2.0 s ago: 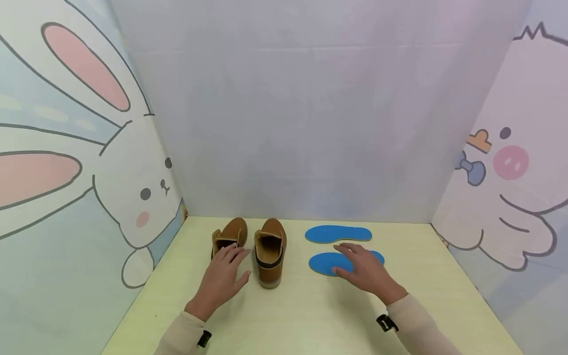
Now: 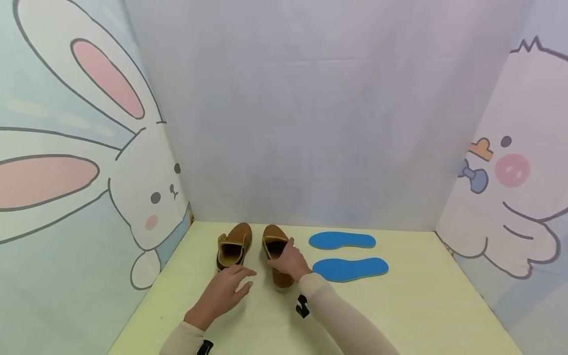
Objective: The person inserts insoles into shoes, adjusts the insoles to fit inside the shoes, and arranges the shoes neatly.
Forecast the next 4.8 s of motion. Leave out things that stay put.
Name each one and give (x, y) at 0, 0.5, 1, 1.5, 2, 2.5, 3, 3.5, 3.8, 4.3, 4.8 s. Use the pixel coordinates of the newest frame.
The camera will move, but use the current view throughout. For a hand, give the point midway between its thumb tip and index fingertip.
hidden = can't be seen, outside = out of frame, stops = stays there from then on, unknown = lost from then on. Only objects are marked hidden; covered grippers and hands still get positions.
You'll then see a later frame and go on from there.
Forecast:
brown leather shoe: (279, 256) (281, 254) (283, 259) (286, 274) (291, 285) stops
left hand: (252, 284) (267, 289) (264, 285) (267, 281) (268, 283) (283, 277) (290, 280) (282, 272) (275, 269) (266, 275) (265, 278)
right hand: (280, 253) (284, 254) (290, 258) (295, 274) (303, 288) (306, 289) (309, 293) stops

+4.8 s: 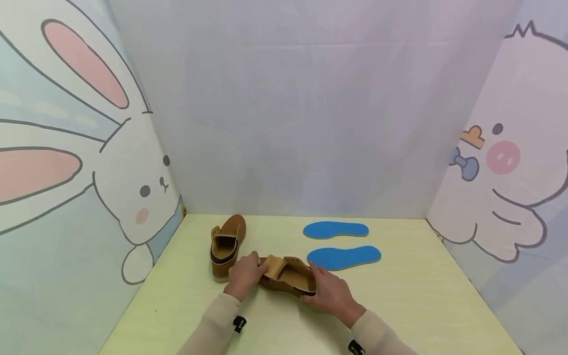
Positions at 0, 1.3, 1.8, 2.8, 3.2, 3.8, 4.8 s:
left hand: (260, 270) (282, 280) (284, 284) stops
right hand: (305, 285) (298, 277) (299, 269) (304, 271) (303, 263) (300, 251) (340, 244)

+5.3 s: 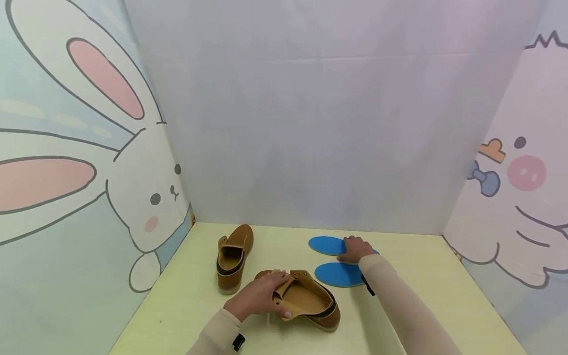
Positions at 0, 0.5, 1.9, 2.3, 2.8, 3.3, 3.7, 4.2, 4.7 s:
blue insole: (342, 247) (342, 248) (330, 237) (323, 246) (320, 276) (317, 289) (311, 291) (309, 292) (303, 294)
right hand: (344, 253) (349, 255) (341, 248) (342, 258) (348, 278) (340, 287) (330, 293) (327, 294) (319, 297)

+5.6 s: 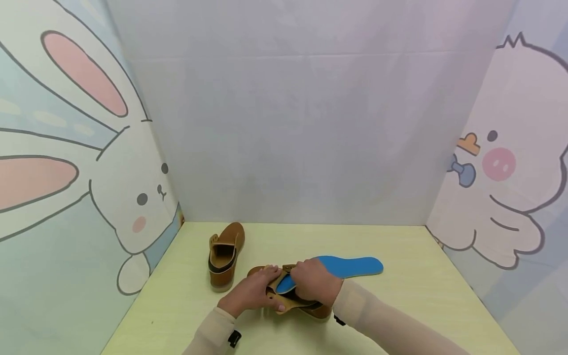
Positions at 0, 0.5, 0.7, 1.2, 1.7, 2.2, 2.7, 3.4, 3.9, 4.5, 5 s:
blue insole: (289, 283) (285, 284) (285, 284) (282, 287) stops
right hand: (301, 290) (296, 291) (295, 291) (290, 292) (288, 294) (286, 294) (284, 294) (284, 292) (284, 291) (285, 292) (291, 300)

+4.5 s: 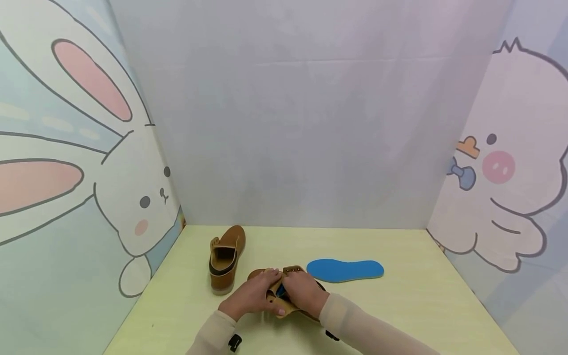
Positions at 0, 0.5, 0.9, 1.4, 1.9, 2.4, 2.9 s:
right hand: (286, 294) (291, 303) (291, 303) (296, 306) (306, 312) (310, 310) (311, 312)

